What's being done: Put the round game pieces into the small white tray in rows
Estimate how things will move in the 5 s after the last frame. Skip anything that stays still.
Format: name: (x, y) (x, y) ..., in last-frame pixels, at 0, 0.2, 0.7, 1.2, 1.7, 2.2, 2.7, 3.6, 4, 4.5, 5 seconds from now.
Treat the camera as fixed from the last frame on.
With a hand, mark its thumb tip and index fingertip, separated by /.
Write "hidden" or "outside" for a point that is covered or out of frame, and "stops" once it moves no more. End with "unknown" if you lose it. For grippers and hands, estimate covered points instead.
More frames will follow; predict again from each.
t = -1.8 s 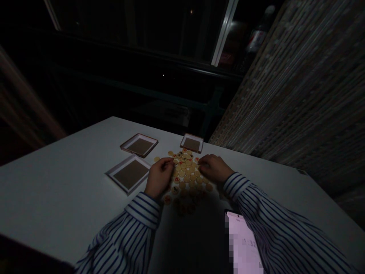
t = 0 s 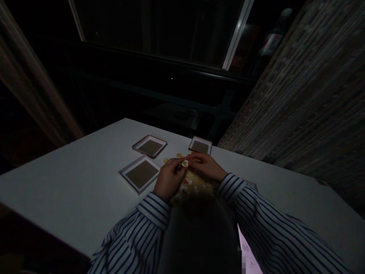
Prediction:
round wooden game piece: (185, 163) (186, 162) (187, 158) (177, 158) hidden hidden hidden hidden hidden hidden hidden
left hand: (187, 167)/(188, 160) (187, 165)/(186, 159) (172, 157)/(173, 154) (163, 155)/(164, 153) (164, 155)/(165, 153) (174, 160)/(174, 157) (176, 161)/(176, 158) (191, 171)/(192, 165) (192, 170)/(191, 166) (194, 171)/(191, 167) (194, 171)/(191, 164)
right hand: (188, 164)/(186, 161) (188, 163)/(185, 160) (188, 162)/(187, 158) (175, 159)/(176, 156) (180, 158)/(180, 156) (203, 164)/(201, 162) (197, 169)/(197, 165) (194, 166)/(192, 167) (198, 166)/(196, 168) (217, 165)/(212, 165) (239, 170)/(231, 167)

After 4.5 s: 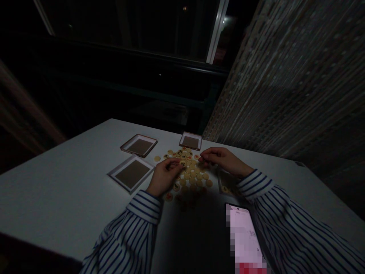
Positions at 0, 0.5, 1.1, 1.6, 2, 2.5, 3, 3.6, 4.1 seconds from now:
round wooden game piece: (182, 163) (183, 163) (192, 164) (215, 157) (218, 169) (222, 171) stops
left hand: (183, 165)/(181, 162) (184, 165)/(181, 159) (194, 167)/(189, 162) (219, 159)/(214, 155) (222, 169)/(217, 165) (223, 171)/(220, 167) (224, 172)/(219, 168) (225, 174)/(222, 169) (226, 174)/(221, 170)
right hand: (204, 156)/(200, 158) (225, 159)/(218, 157) (238, 163)/(229, 159) (244, 165)/(234, 160) (238, 165)/(229, 161) (230, 172)/(222, 169) (230, 173)/(223, 171) (226, 176)/(222, 171) (226, 178)/(221, 172)

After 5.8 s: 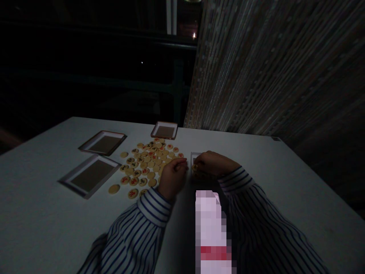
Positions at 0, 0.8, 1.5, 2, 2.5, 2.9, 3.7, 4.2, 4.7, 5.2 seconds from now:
left hand: (187, 164)/(187, 161) (187, 165)/(188, 161) (187, 165)/(188, 161) (187, 165)/(188, 161) (191, 172)/(194, 164) (192, 177)/(197, 167) (193, 177)/(198, 168) (193, 177)/(197, 168) (193, 176)/(197, 168) (196, 175)/(199, 173)
right hand: (200, 166)/(198, 169) (201, 167)/(197, 170) (201, 168)/(197, 170) (201, 167)/(197, 168) (206, 156)/(205, 156) (221, 167)/(218, 161) (221, 173)/(217, 165) (222, 173)/(217, 165) (223, 171)/(220, 167) (225, 169)/(223, 170)

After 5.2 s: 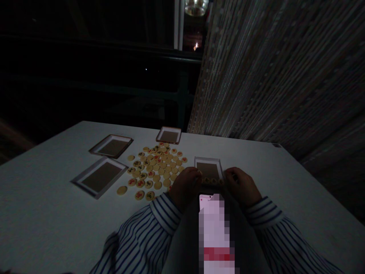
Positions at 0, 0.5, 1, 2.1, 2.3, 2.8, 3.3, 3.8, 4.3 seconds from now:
left hand: (200, 179)/(203, 177) (199, 176)/(201, 174) (184, 142)/(183, 140) (171, 142)/(170, 141) (161, 132)/(159, 133) (151, 132)/(153, 131) (140, 177)/(144, 173) (144, 199)/(148, 190) (146, 200)/(149, 189)
right hand: (228, 174)/(225, 174) (230, 172)/(227, 172) (234, 155)/(229, 154) (202, 150)/(199, 148) (202, 150)/(199, 149) (199, 151)/(196, 150) (187, 161)/(184, 162) (163, 180)/(164, 182) (165, 187)/(165, 187)

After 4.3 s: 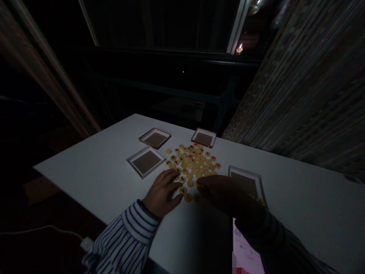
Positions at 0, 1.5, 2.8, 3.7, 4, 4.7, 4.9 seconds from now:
round wooden game piece: (183, 190) (183, 187) (225, 183) (243, 182) stops
left hand: (181, 195)/(184, 185) (183, 193)/(185, 183) (226, 189)/(225, 178) (243, 186)/(243, 178) (246, 186)/(246, 179) (241, 180)/(241, 177) (240, 180)/(241, 179)
right hand: (202, 188)/(200, 188) (205, 189)/(204, 190) (259, 196)/(250, 190) (253, 185)/(248, 181) (250, 182)/(245, 179) stops

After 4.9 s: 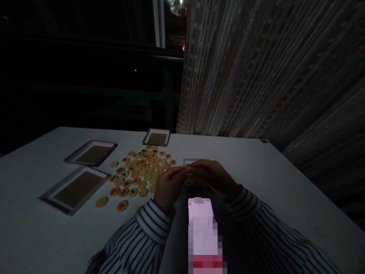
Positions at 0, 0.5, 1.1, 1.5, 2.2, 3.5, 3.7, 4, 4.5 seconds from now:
right hand: (192, 170)/(188, 170) (193, 169)/(190, 167) (192, 170)/(188, 167) (192, 171)/(186, 169) (192, 171)/(187, 168) (192, 172)/(188, 169) (191, 173)/(186, 170) (189, 176)/(185, 171) (195, 168)/(192, 163)

